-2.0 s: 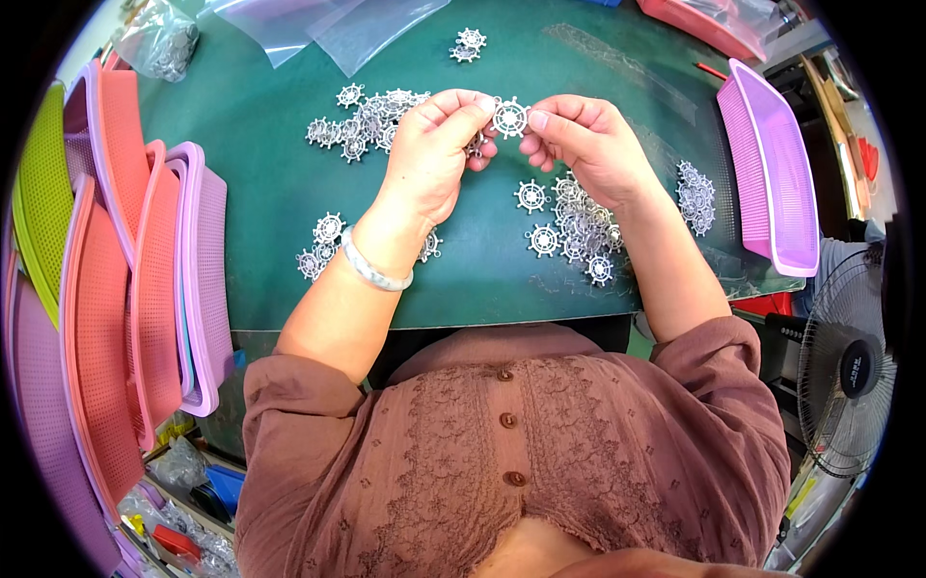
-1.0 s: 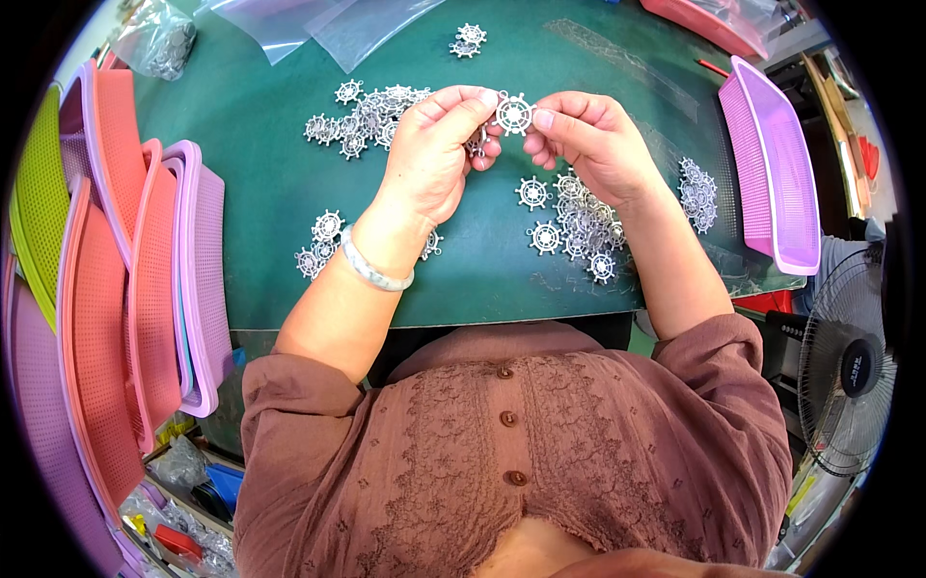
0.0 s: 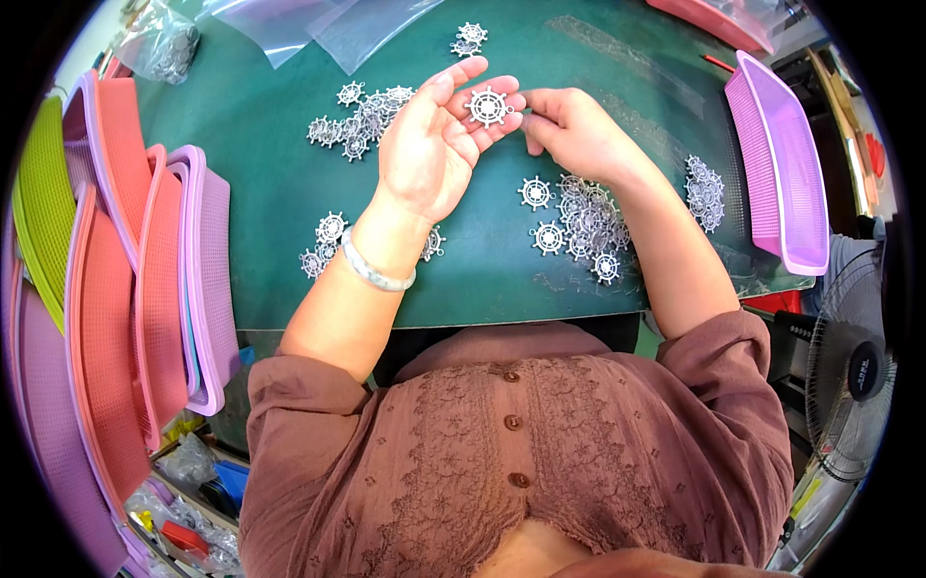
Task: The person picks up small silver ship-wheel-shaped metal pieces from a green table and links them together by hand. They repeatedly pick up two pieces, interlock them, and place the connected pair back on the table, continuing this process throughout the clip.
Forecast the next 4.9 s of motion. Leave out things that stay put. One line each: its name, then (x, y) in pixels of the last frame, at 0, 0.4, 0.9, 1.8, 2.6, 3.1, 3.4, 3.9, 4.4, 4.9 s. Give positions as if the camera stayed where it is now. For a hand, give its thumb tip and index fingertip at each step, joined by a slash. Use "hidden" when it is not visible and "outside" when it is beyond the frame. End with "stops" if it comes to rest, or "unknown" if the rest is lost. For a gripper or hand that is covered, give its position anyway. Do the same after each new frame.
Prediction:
silver ship-wheel charm: (488, 107) (490, 105) (496, 114) (504, 107) (502, 110) (503, 108) (508, 104) stops
left hand: (442, 77)/(485, 66) (461, 92)/(482, 60) (473, 91)/(482, 58) (497, 108)/(489, 74) (498, 109)/(490, 74) (469, 97)/(485, 75) (473, 97)/(493, 79) (474, 94)/(506, 90) (473, 92)/(507, 90) (483, 94)/(506, 87)
right hand: (526, 121)/(510, 111) (529, 107)/(522, 86) (522, 135)/(520, 85) (520, 133)/(520, 91) stops

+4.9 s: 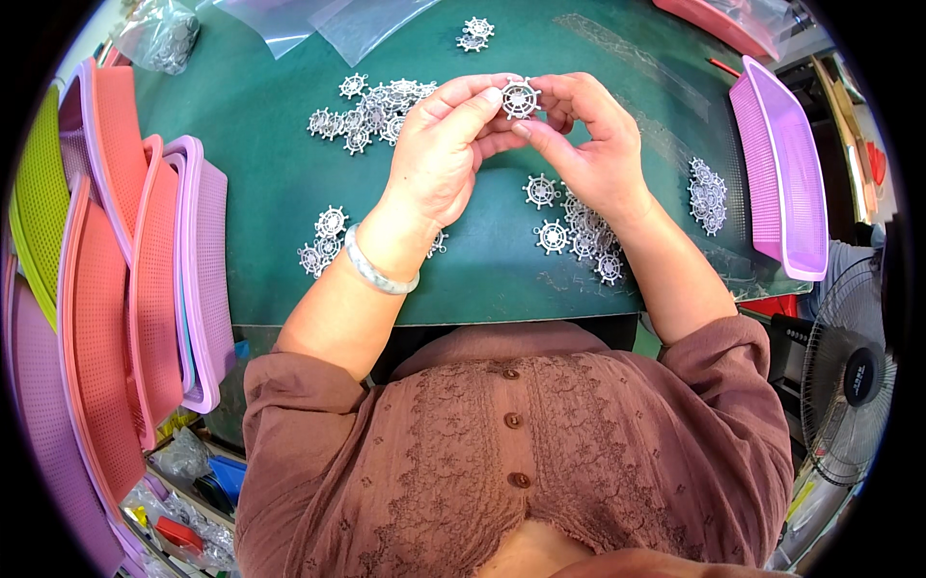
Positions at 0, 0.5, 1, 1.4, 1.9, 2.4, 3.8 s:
left hand: (491, 89)/(515, 83) (495, 97)/(515, 83) (496, 98)/(515, 84) (509, 101)/(531, 90) (489, 97)/(525, 114) (494, 100)/(524, 109) (507, 107)/(512, 102)
right hand: (525, 126)/(534, 90) (532, 119)/(537, 91) (535, 117)/(537, 100) (541, 112)/(540, 95) (551, 107)/(537, 95) (541, 107)/(534, 90) (526, 120)/(536, 98)

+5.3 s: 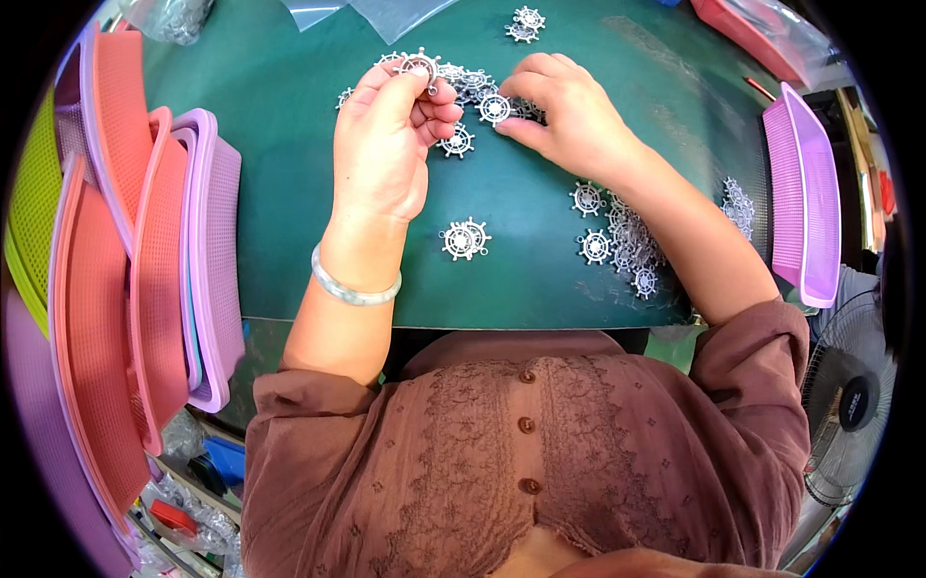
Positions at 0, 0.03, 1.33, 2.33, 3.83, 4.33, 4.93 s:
silver ship-wheel charm: (418, 71) (420, 72) (529, 150) (521, 146) (516, 138) (516, 141) (472, 103)
silver ship-wheel charm: (495, 108) (496, 108) (551, 130) (566, 120) hidden hidden hidden
silver ship-wheel charm: (528, 108) (528, 108) (528, 108) (528, 108) (561, 117) (574, 128) (576, 114)
left hand: (417, 71)/(430, 72) (419, 73)/(431, 73) (528, 146)/(537, 137) (523, 143)/(533, 138) (518, 135)/(530, 133) (519, 136)/(530, 135) (471, 101)/(480, 99)
right hand: (510, 124)/(507, 91) (513, 125)/(509, 90) (574, 117)/(559, 99) (586, 107)/(574, 89) (576, 103)/(562, 93) (589, 107)/(568, 90) (588, 97)/(574, 80)

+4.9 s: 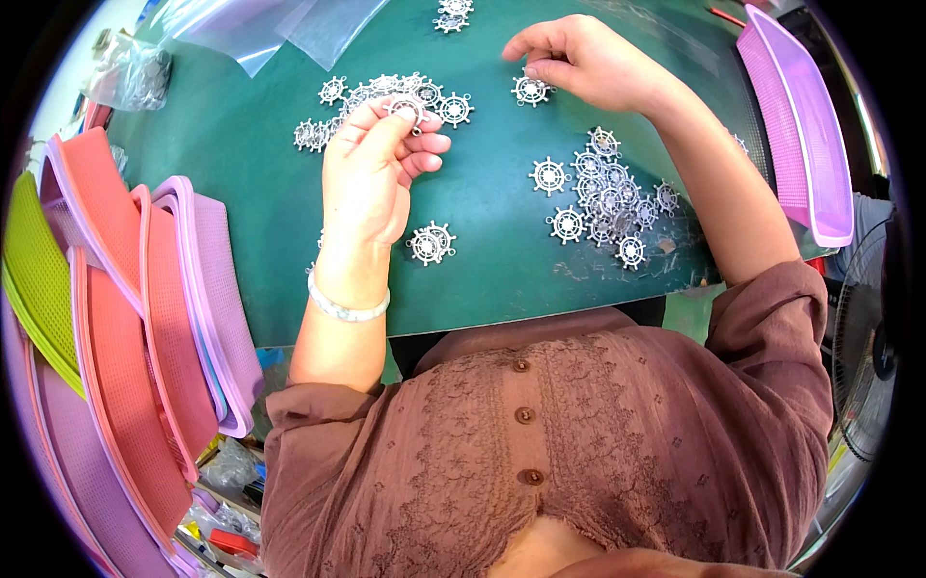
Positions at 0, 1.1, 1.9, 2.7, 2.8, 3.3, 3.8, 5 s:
silver ship-wheel charm: (407, 111) (398, 113) (434, 135) (439, 138) (428, 132) (363, 118) (391, 122) (419, 133)
silver ship-wheel charm: (456, 108) (459, 107) (480, 117) (487, 119) (494, 109) hidden hidden hidden
silver ship-wheel charm: hidden hidden hidden hidden hidden (427, 95) (453, 98) (473, 124)
left hand: (404, 110)/(414, 105) (402, 112)/(409, 99) (468, 132)/(459, 120) (473, 134)/(465, 123) (458, 127)/(447, 115) (376, 104)/(374, 90) (415, 108)/(412, 94) (453, 121)/(461, 110)
right hand: (533, 70)/(515, 56) (481, 106)/(478, 94) (504, 105)/(478, 93) (508, 105)/(483, 92) (515, 95)/(492, 82) (443, 108)/(448, 75) (469, 91)/(476, 91) (487, 110)/(484, 115)

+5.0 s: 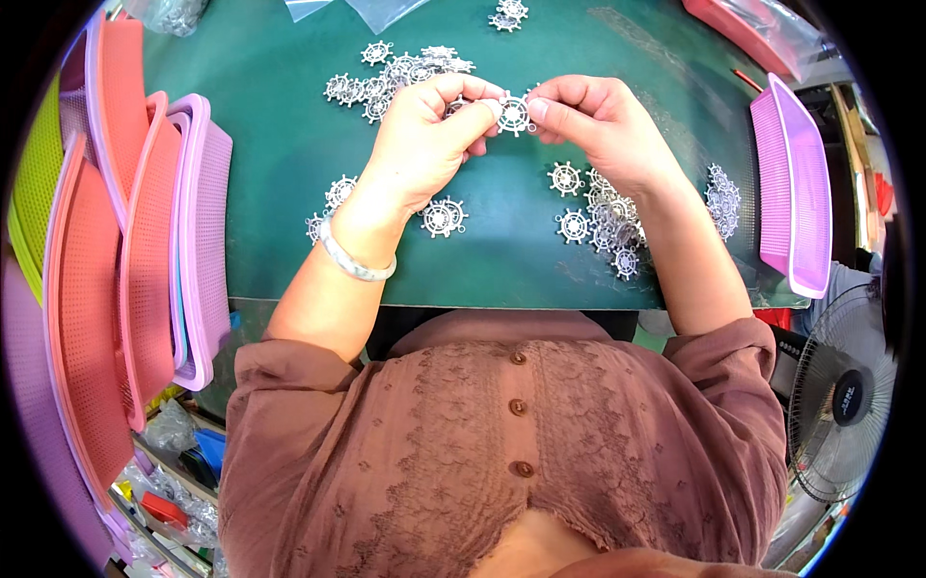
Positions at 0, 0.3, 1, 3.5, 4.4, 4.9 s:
silver ship-wheel charm: (460, 110) (460, 107) (458, 103) hidden (442, 93) (442, 93)
silver ship-wheel charm: (514, 114) (513, 118) (512, 116) (494, 80) stops
right hand: (532, 105)/(523, 110) (531, 116)/(523, 123) (534, 126)/(523, 126) (515, 84)/(507, 91) (517, 85)/(509, 95) (518, 91)/(512, 95)

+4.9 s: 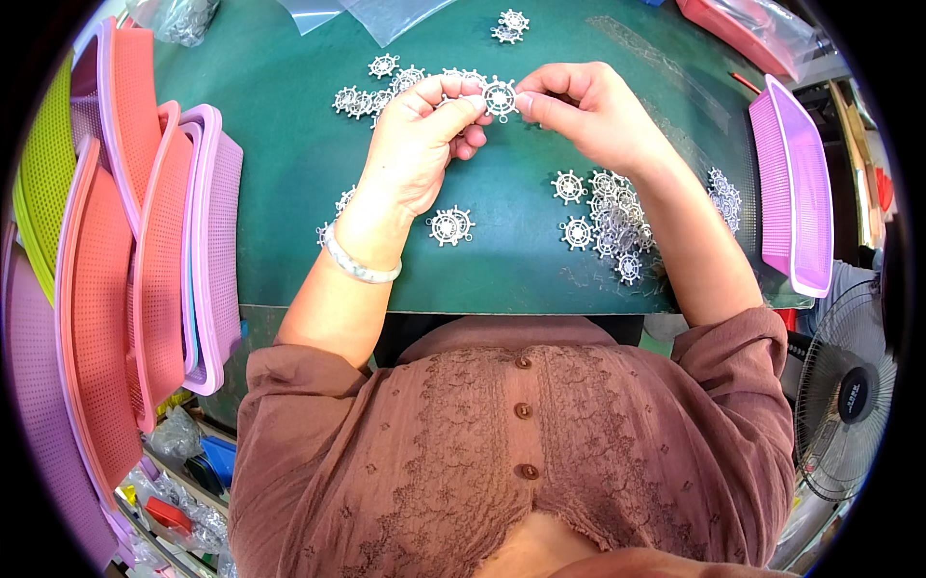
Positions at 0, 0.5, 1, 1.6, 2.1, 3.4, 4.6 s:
silver ship-wheel charm: (447, 105) (458, 112) (462, 116) (460, 118) (461, 119) (482, 110) (489, 138)
silver ship-wheel charm: (499, 98) (505, 100) (503, 114) (500, 121) (500, 122) (519, 103) (486, 66)
left hand: (477, 99)/(479, 95) (490, 113)/(488, 102) (498, 114)/(495, 110) (499, 117)/(496, 113) (496, 119)/(496, 117) (449, 85)/(495, 81) (501, 133)/(512, 119)

